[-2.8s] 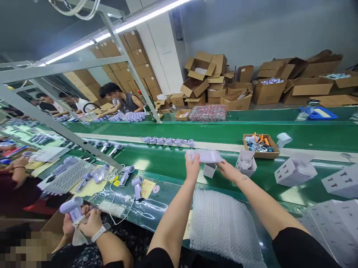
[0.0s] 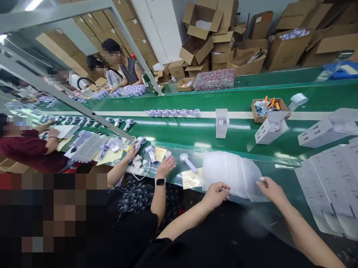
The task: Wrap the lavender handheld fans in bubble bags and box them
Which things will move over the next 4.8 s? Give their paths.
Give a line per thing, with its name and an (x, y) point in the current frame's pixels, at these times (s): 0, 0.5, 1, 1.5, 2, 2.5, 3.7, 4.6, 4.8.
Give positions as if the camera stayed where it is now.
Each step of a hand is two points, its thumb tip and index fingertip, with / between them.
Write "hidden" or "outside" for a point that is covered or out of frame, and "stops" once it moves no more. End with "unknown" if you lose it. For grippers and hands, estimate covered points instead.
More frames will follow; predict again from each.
lavender handheld fan: (188, 162) (195, 159) (204, 156) (311, 222) (307, 222) (306, 224) (318, 231) (298, 205) (271, 189)
clear bubble bag: hidden hidden hidden (263, 182) (266, 182) (271, 172) (278, 194) (277, 195) (256, 179)
right hand: (259, 182)/(261, 181) (242, 205)/(241, 205) (277, 206)/(276, 206) (297, 211)/(298, 208) (294, 212)/(288, 203) (287, 207)/(284, 197) (300, 216)/(300, 212) outside outside

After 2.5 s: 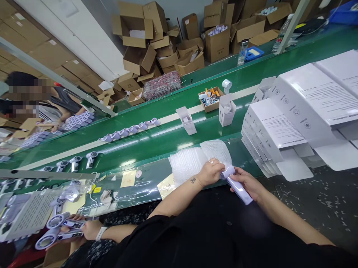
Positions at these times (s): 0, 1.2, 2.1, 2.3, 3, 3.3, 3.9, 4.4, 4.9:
lavender handheld fan: (237, 185) (245, 186) (217, 175) (202, 171) (204, 140) (208, 144) (229, 144) (225, 146) (228, 144)
clear bubble bag: (216, 153) (223, 170) (217, 173) (202, 167) (204, 138) (206, 143) (230, 144) (225, 146) (228, 144)
small white product box: (276, 130) (276, 130) (276, 133) (271, 135) (215, 154) (219, 153) (223, 151) stops
left hand: (222, 170)/(225, 173) (240, 181)/(236, 173) (214, 169)/(212, 162) (194, 160)/(193, 156) (194, 135)/(191, 136) (193, 137)/(191, 138) (230, 151)/(228, 140) (212, 151)/(214, 147) (224, 153)/(224, 141)
right hand: (230, 176)/(230, 169) (239, 179)/(241, 176) (268, 169)/(284, 158) (268, 162)/(265, 162) (222, 155)/(219, 146) (222, 153)/(222, 142) (220, 156)/(220, 146) unknown

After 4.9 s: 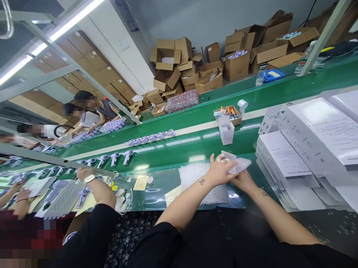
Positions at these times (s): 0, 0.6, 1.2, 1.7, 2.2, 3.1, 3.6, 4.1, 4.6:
lavender handheld fan: (238, 165) (219, 154) (192, 138) (195, 137) (195, 137) hidden hidden hidden hidden
clear bubble bag: (239, 164) (219, 154) (192, 138) (195, 137) (195, 137) hidden hidden hidden hidden
small white product box: (233, 170) (216, 152) (186, 138) (192, 142) stops
left hand: (233, 173)/(234, 160) (212, 166)/(214, 164) (191, 188)/(196, 195) (194, 193)/(197, 198) (193, 195)/(197, 199) (175, 192)/(197, 177) (199, 231)/(214, 219) (211, 255)/(220, 234) (222, 252)/(226, 228)
right hand: (228, 175)/(230, 163) (223, 162)/(224, 149) (197, 143)/(194, 134) (212, 155)/(218, 149) (217, 203)/(216, 178) (198, 202)/(201, 193) (203, 205)/(198, 204) (205, 210)/(201, 213) (202, 207)/(202, 193)

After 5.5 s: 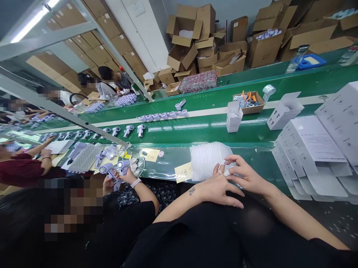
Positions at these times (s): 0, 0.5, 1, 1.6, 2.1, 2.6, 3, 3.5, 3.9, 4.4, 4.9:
clear bubble bag: hidden hidden hidden hidden hidden hidden hidden hidden (228, 157) (230, 157) (236, 159)
left hand: (243, 209)/(245, 196) (243, 208)/(243, 199) (247, 215)/(249, 199) (246, 207)/(246, 195) (246, 208)/(251, 197) (240, 196)/(243, 188) (204, 173)/(206, 178) (212, 181)/(211, 175) (217, 177)/(219, 177) (236, 170)/(237, 171) (235, 168)/(234, 170)
right hand: (229, 177)/(228, 179) (229, 178)/(226, 179) (232, 177)/(231, 176) (232, 180)/(224, 172) (231, 180)/(223, 177) (234, 167)/(227, 157) (230, 178)/(232, 161) (231, 173)/(229, 173) (235, 173)/(233, 170) (240, 172)/(238, 172) (244, 160)/(243, 159)

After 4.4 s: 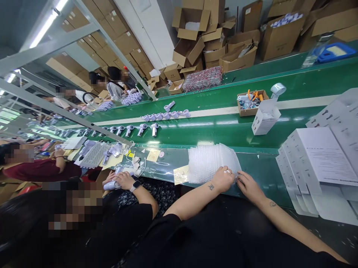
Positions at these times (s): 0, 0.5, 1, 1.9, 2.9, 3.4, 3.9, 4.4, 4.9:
clear bubble bag: (229, 163) (234, 166) (227, 165) (230, 166) (167, 185) (170, 157) (223, 160) (239, 156) (257, 160)
lavender handheld fan: hidden hidden hidden (180, 159) (178, 155) (187, 170) (220, 192) (248, 198) (258, 206)
left hand: (233, 179)/(234, 179) (231, 177)/(230, 179) (221, 172)/(221, 170) (216, 179)/(219, 179) (153, 197)/(158, 195) (158, 165)/(160, 162) (214, 170)/(218, 170) (232, 176)/(235, 177) (237, 183)/(241, 181)
right hand: (238, 181)/(235, 180) (241, 170)/(241, 167) (232, 180)/(241, 158) (237, 180)/(234, 172) (179, 161)/(180, 152) (192, 169)/(195, 158) (222, 190)/(225, 168) (246, 190)/(245, 180) (257, 197)/(260, 186)

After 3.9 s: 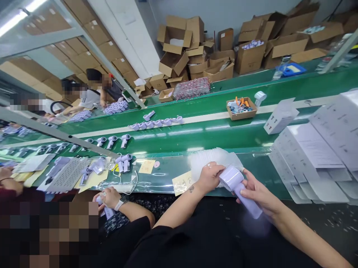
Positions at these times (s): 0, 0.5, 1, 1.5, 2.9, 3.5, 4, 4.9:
clear bubble bag: (228, 161) (246, 155) (263, 157) (257, 171) (212, 139) (247, 151) (275, 160) (264, 162)
lavender handheld fan: (241, 191) (265, 194) (277, 199) (276, 200) (216, 141) (252, 155) (278, 162) (267, 164)
small white product box: (314, 150) (314, 150) (314, 150) (314, 150) (282, 138) (250, 159) (255, 166) (254, 169)
left hand: (224, 171)/(227, 171) (243, 175)/(245, 176) (247, 182)/(250, 179) (263, 188)/(266, 187) (201, 136)/(200, 138) (244, 145)/(239, 143) (271, 172)/(270, 159) (251, 169)/(251, 162)
right hand: (240, 190)/(235, 168) (259, 187)/(254, 177) (271, 191)/(269, 181) (269, 188)/(272, 188) (320, 164)/(300, 154) (250, 171)/(253, 163) (253, 174)/(258, 164) (255, 174)/(260, 164)

